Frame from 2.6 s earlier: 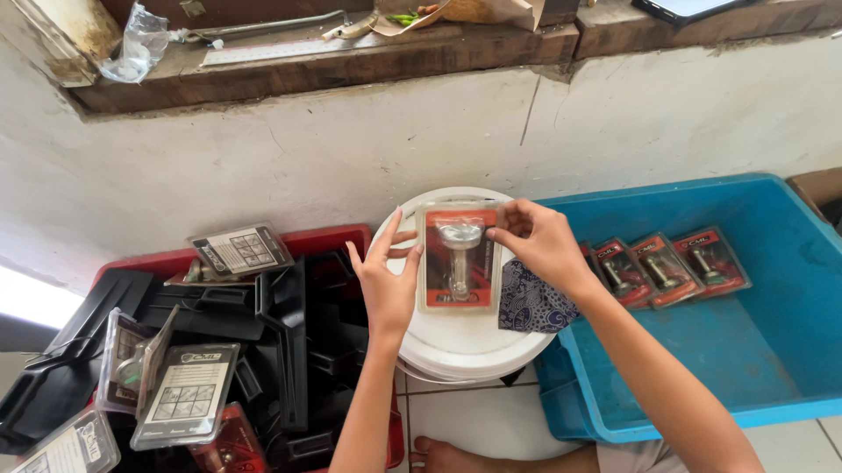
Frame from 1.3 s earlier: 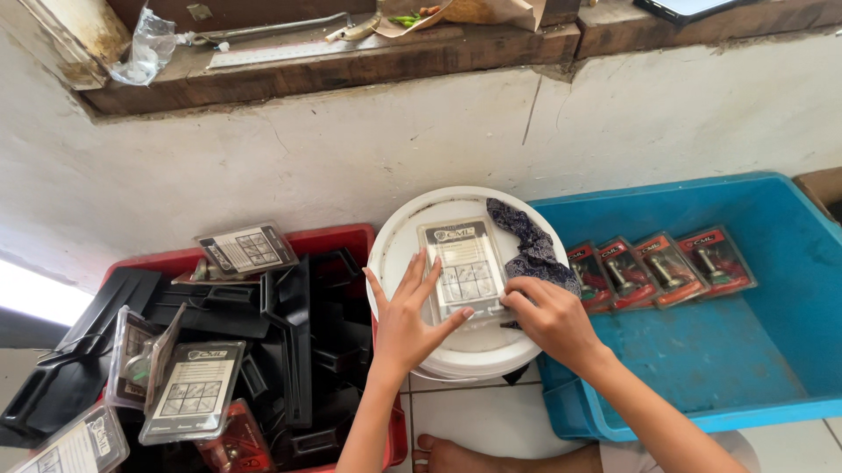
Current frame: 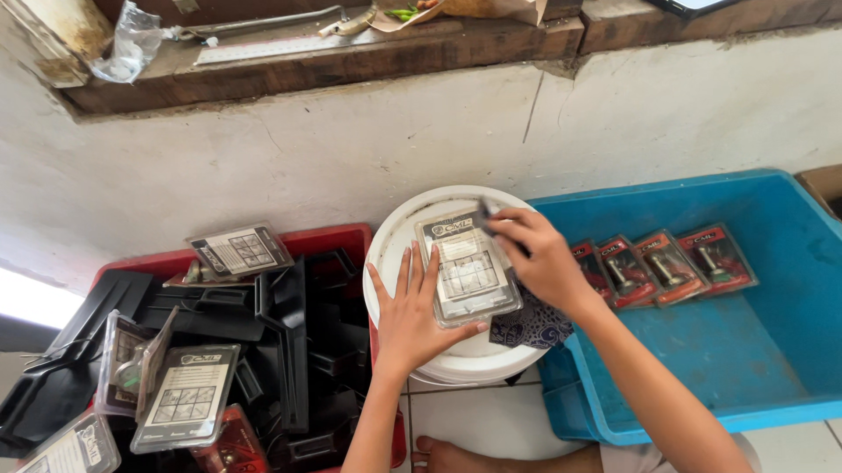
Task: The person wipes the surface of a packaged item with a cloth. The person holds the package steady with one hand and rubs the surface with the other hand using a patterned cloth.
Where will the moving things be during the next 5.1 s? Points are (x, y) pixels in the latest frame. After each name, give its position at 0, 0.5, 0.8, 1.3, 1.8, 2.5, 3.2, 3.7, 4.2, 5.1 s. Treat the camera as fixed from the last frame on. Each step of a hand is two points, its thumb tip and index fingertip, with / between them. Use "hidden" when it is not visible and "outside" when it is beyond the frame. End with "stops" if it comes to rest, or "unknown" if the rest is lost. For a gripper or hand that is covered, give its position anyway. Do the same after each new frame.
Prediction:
dark blue patterned cloth: (529, 313) (521, 324) (518, 332) (534, 324) (532, 322) (532, 332) (534, 322) (527, 344) (541, 326) (541, 325)
right hand: (500, 238)/(488, 228) (482, 256)/(480, 251) (499, 270)/(492, 270) (495, 240)/(482, 235) (491, 234)/(476, 230) (510, 261)/(493, 256) (508, 239)/(493, 230) (527, 303)/(509, 287) (511, 243)/(498, 237) (507, 241)/(497, 239)

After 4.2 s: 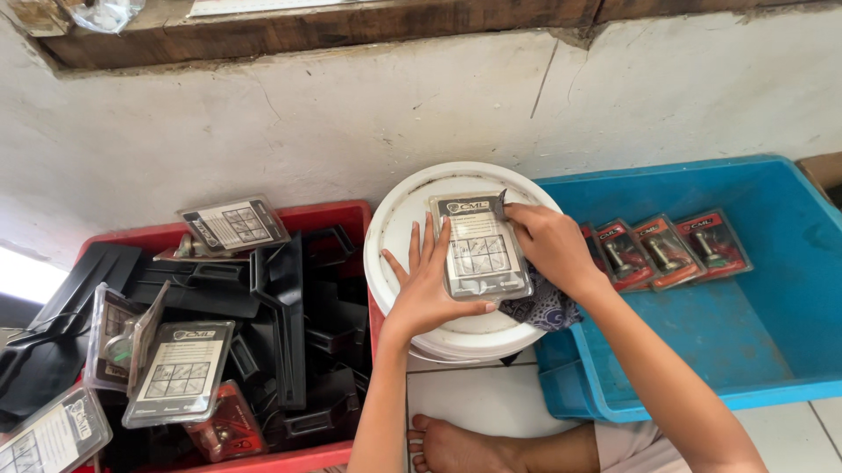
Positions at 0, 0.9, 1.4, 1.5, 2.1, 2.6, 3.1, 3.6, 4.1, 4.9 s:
dark blue patterned cloth: (545, 304) (546, 302) (546, 309) (545, 316) (548, 282) (546, 300) (542, 322) (547, 313) (535, 322) (541, 323)
right hand: (517, 220)/(504, 214) (513, 217)/(502, 216) (517, 225)/(503, 221) (520, 239)/(505, 231) (510, 200)/(495, 196) (516, 219)/(491, 209) (534, 254)/(504, 244) (523, 236)/(497, 223) (543, 281)/(513, 267) (535, 260)/(503, 248)

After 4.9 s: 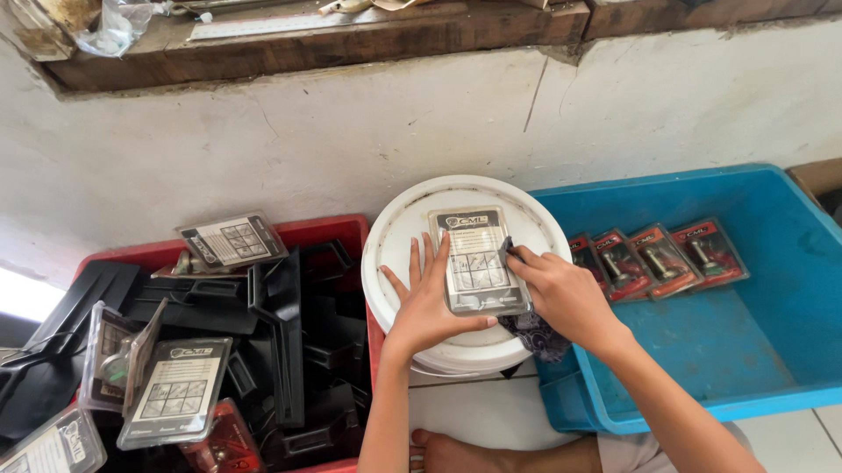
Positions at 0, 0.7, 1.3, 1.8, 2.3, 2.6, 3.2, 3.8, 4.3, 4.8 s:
dark blue patterned cloth: (539, 335) (530, 344) (545, 299) (543, 318) (531, 338) (534, 339) (544, 311) (522, 338) (522, 341) (533, 337)
right hand: (532, 272)/(500, 261) (539, 294)/(508, 278) (505, 216)/(490, 212) (511, 232)/(496, 218) (542, 286)/(514, 272) (530, 272)/(505, 259) (507, 227)/(490, 219) (542, 311)/(514, 283) (545, 311)/(510, 297) (530, 261)/(501, 251)

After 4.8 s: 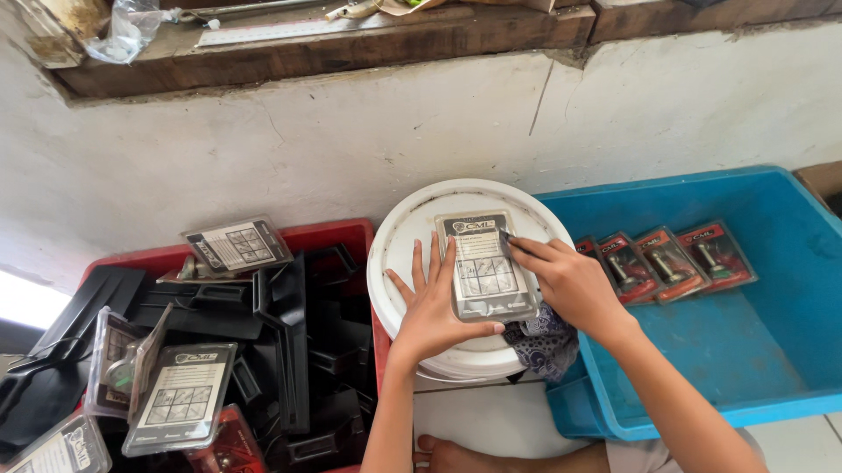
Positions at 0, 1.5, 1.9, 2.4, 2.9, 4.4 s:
dark blue patterned cloth: (542, 340) (531, 340) (550, 337) (541, 338) (554, 324) (539, 335)
right hand: (538, 264)/(509, 254) (555, 314)/(513, 297) (531, 260)/(500, 250) (532, 281)/(506, 265) (507, 236)/(490, 229) (545, 302)/(517, 290)

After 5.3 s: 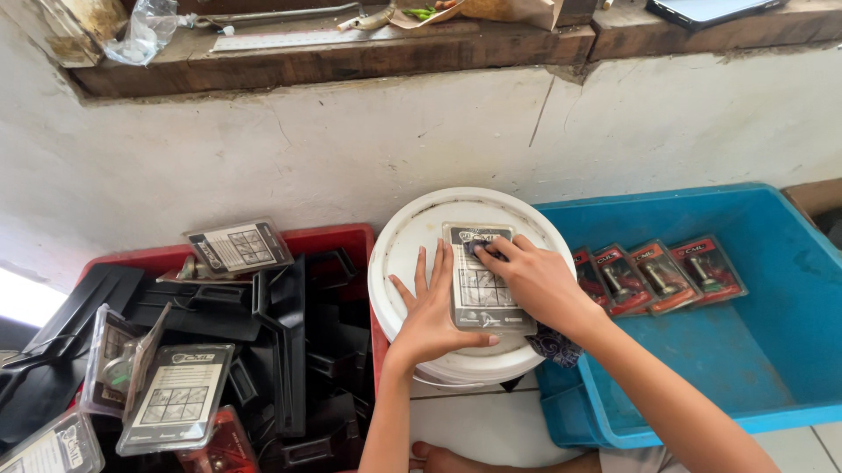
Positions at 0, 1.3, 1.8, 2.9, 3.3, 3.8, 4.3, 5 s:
dark blue patterned cloth: (553, 343) (502, 301) (554, 340) (553, 333) (553, 341) (537, 339) (494, 324) (545, 349)
left hand: (502, 347)/(450, 246) (506, 342)/(448, 246) (508, 342)/(449, 247) (512, 340)/(447, 247) (513, 339)/(447, 247) (506, 337)/(446, 245) (493, 329)/(443, 247) (510, 342)/(448, 249)
right hand: (506, 263)/(483, 260) (516, 311)/(492, 299) (542, 268)/(511, 255) (532, 257)/(505, 248) (531, 274)/(510, 264) (559, 336)/(518, 315) (514, 325)/(475, 314) (560, 297)/(530, 293)

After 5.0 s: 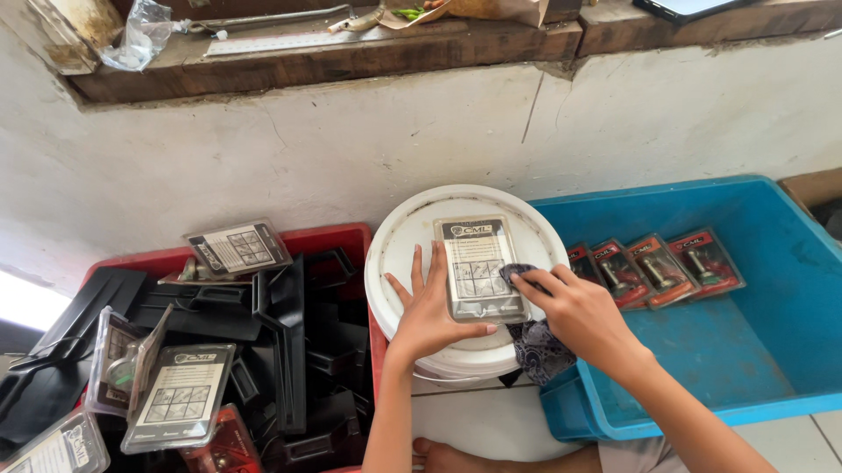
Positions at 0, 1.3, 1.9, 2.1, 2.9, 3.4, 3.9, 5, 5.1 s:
dark blue patterned cloth: (538, 342) (540, 335) (535, 332) (541, 339) (503, 299) (549, 328) stops
right hand: (553, 290)/(524, 286) (520, 268)/(497, 265) (504, 272)/(480, 262) (512, 284)/(484, 269) (512, 287)/(485, 281) (516, 257)/(496, 258) (507, 262)/(480, 258) (528, 250)/(505, 242) (533, 263)/(510, 257)

